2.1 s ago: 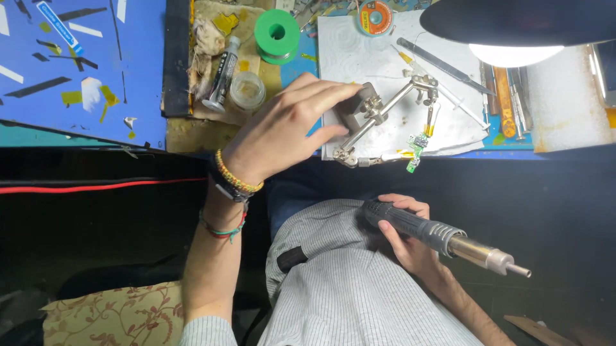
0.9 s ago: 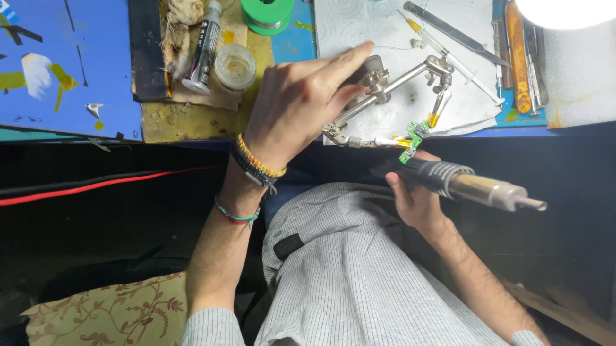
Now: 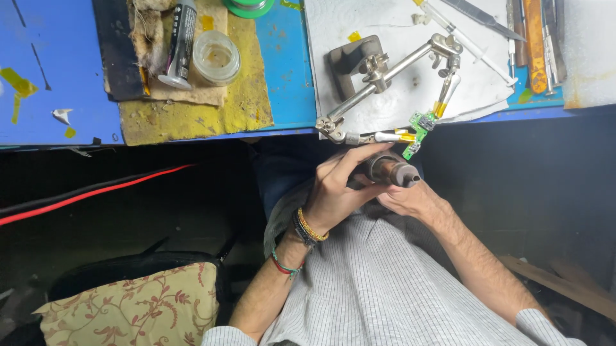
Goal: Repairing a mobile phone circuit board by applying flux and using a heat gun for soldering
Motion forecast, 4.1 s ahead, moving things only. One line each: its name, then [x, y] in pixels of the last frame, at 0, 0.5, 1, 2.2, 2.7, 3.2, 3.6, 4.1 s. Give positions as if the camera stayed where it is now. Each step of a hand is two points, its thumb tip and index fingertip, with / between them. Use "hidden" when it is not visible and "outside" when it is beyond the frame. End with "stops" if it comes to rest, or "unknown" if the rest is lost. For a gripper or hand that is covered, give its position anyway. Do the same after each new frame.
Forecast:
hot air gun: [387, 170] [389, 157] stops
left hand: [397, 182]/[385, 145] [393, 168]/[380, 139] [388, 162]/[374, 133] [377, 169]/[364, 132] [380, 169]/[370, 130] stops
right hand: [366, 181]/[367, 177] [375, 169]/[373, 167] [367, 162]/[364, 161] [381, 181]/[376, 183] [382, 180]/[381, 190] stops

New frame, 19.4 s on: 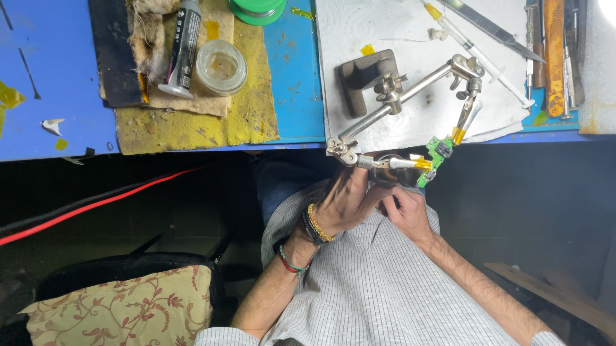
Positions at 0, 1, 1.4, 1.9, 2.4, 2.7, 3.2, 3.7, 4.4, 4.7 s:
curved metal tweezers: hidden hidden hidden hidden hidden hidden hidden [499, 192] [477, 189] [467, 183]
left hand: [381, 186]/[374, 148] [387, 189]/[376, 150] [386, 188]/[376, 151] [383, 190]/[373, 155] [384, 188]/[374, 157] [386, 188]/[375, 158] [385, 187]/[374, 160] [389, 196]/[366, 154] [390, 192]/[380, 160] [385, 196]/[370, 163]
right hand: [384, 193]/[386, 201] [383, 192]/[382, 197] [384, 191]/[382, 200] [383, 190]/[384, 200] [383, 192]/[384, 202] [384, 191]/[384, 202] [384, 192]/[383, 201] [518, 214]/[491, 166] [496, 165]/[491, 177] [487, 157]/[480, 174]

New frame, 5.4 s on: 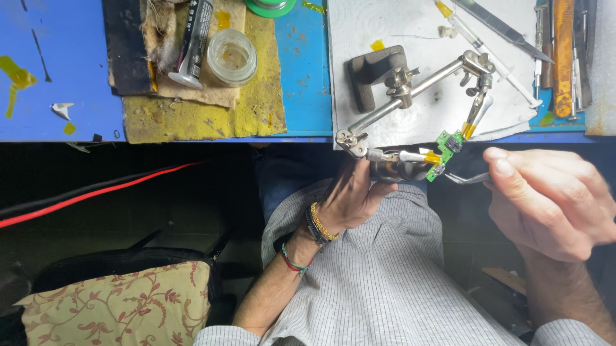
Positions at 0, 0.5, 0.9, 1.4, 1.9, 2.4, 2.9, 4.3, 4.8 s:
hot air gun: [392, 168] [394, 169] [394, 169] [393, 170] [393, 169] [392, 170] [334, 190] [317, 230] [313, 227]
curved metal tweezers: [481, 178] [479, 175] [481, 175] [481, 175] [481, 174] [486, 175] [570, 128] hidden hidden
tiny metal connector: [439, 170] [439, 170] [439, 170] [441, 170] [441, 170] [448, 171] [540, 116] hidden hidden
left hand: [392, 190]/[379, 162] [395, 191]/[374, 153] [394, 191]/[375, 156] [393, 192]/[378, 156] [393, 191]/[378, 154] [392, 191]/[380, 158] [339, 207]/[352, 177] [325, 250]/[329, 210] [321, 245]/[324, 208]
right hand: [502, 159]/[497, 165] [498, 160]/[493, 162] [500, 154]/[495, 163] [500, 152]/[493, 161] [500, 158]/[492, 162] [520, 157]/[498, 164] [598, 135]/[589, 120] outside/[547, 4] [541, 14]/[532, 15]

